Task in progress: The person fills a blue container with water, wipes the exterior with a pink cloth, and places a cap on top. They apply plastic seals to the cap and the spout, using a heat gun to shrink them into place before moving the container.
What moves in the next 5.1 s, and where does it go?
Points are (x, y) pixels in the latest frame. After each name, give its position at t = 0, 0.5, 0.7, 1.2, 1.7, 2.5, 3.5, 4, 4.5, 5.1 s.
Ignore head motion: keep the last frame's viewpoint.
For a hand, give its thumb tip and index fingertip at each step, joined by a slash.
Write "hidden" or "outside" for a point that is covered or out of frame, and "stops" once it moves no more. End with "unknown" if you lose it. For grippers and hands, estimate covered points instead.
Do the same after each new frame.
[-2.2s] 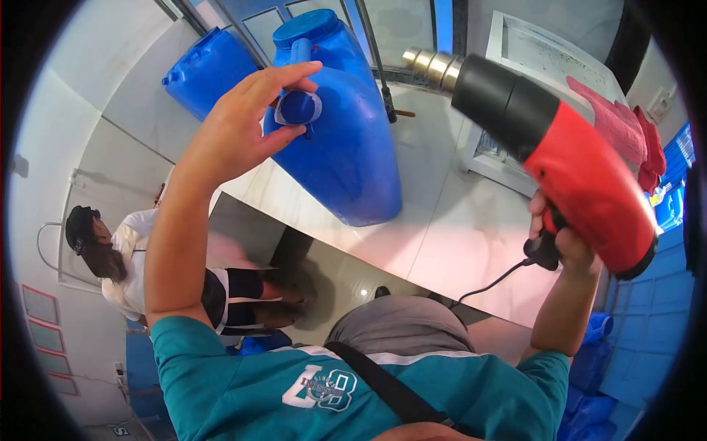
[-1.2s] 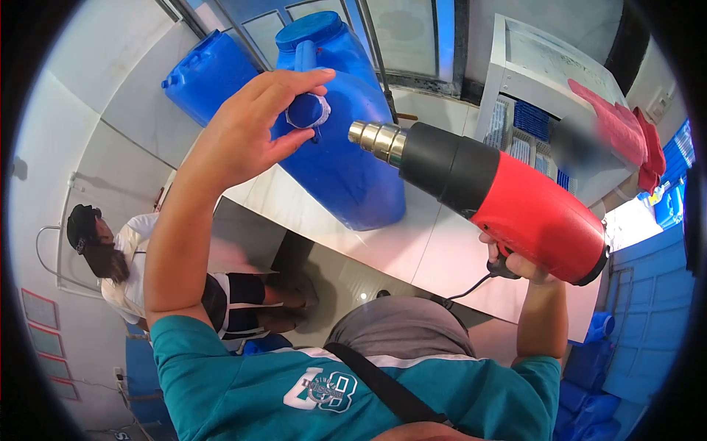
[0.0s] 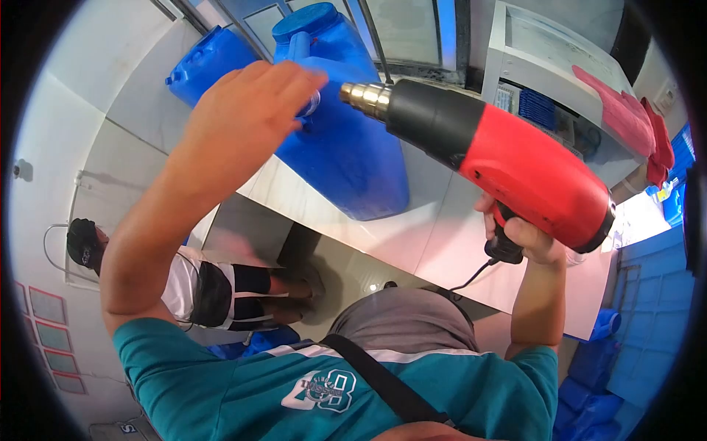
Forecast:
red and black heat gun: (495, 157) (512, 158) (510, 144) (604, 48) (554, 44) (573, 88) stops
large blue water container: (345, 127) (345, 127) (345, 127) (346, 125) (328, 120) (290, 156) (296, 137) (281, 85) (318, 104) (339, 108)
round blue screw lid: (305, 20) (305, 20) (305, 20) (306, 20) (306, 20) (249, 114) (408, 153) (473, 199) (444, 166) (408, 83)
left hand: (302, 121)/(309, 83) (300, 118)/(289, 86) (303, 130)/(288, 99) (307, 121)/(290, 95) (288, 73)/(275, 69) (226, 67)/(241, 85) (398, 188)/(391, 176) (363, 142)/(366, 133) (280, 12)/(287, 24) (341, 164)/(277, 126)
right hand: (512, 225)/(488, 187) (529, 225)/(505, 178) (526, 214)/(503, 170) (606, 68)/(578, 67) (564, 47)/(571, 27) (330, 227)/(340, 173) (459, 161)/(425, 144) (455, 208)/(504, 180) (443, 166)/(447, 159) (402, 83)/(406, 81)

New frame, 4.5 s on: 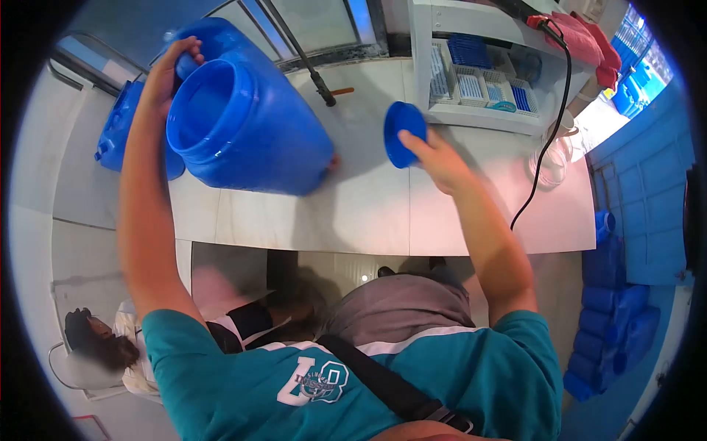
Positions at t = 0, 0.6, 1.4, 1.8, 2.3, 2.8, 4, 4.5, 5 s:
red and black heat gun: (519, 9) (519, 9) (519, 9) (519, 9) (519, 9) (519, 9) (519, 9) outside (591, 113)
large blue water container: (252, 119) (257, 118) (274, 121) stops
round blue screw lid: (404, 135) (341, 66) (425, 180) stops
printed clear plastic spout seal: hidden hidden hidden hidden hidden (395, 151) (407, 165) (386, 188) (342, 173)
left hand: (188, 35)/(198, 46) (301, 170)/(221, 156) (338, 155)/(350, 157) (339, 158)/(345, 163) (414, 150)/(421, 154) (394, 142)/(399, 142) (397, 164)/(393, 161) (373, 185)/(371, 186) (344, 176)/(332, 184)
right hand: (404, 134)/(403, 126) (331, 68)/(333, 65) (464, 93)/(470, 82) (466, 87)/(474, 82) (470, 89)/(478, 83) (417, 150)/(421, 128) (461, 16)/(473, 5) outside (586, 180)/(552, 107)

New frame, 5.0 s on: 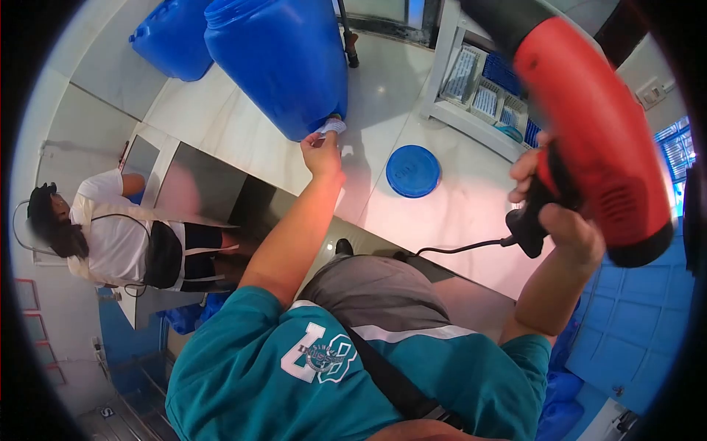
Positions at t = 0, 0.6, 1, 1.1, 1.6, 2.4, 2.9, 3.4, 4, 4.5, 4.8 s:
red and black heat gun: (580, 132) (438, 159) (430, 126) (437, 137) (415, 132) outside (520, 4) stops
large blue water container: (282, 61) (282, 61) (282, 61) (282, 61) (282, 61) (269, 37) (249, 35) (242, 33) (241, 35) (273, 35) (291, 37)
left hand: (332, 132)/(320, 136) (345, 133)/(319, 122) (342, 133)/(322, 123) (340, 137)/(320, 124) (335, 138)/(326, 131) (211, 45)/outside (228, 44)/(230, 0) (225, 47)/outside (219, 45)/outside (220, 47)/(231, 10) (217, 47)/(228, 12)
right hand: (552, 208)/(546, 127) (440, 201)/(436, 186) (432, 162)/(422, 146) (443, 174)/(430, 155) (422, 171)/(408, 153) (534, 7)/(544, 11) outside (351, 51)/(353, 42) (341, 36)/(342, 31) outside (582, 72)/(586, 78)

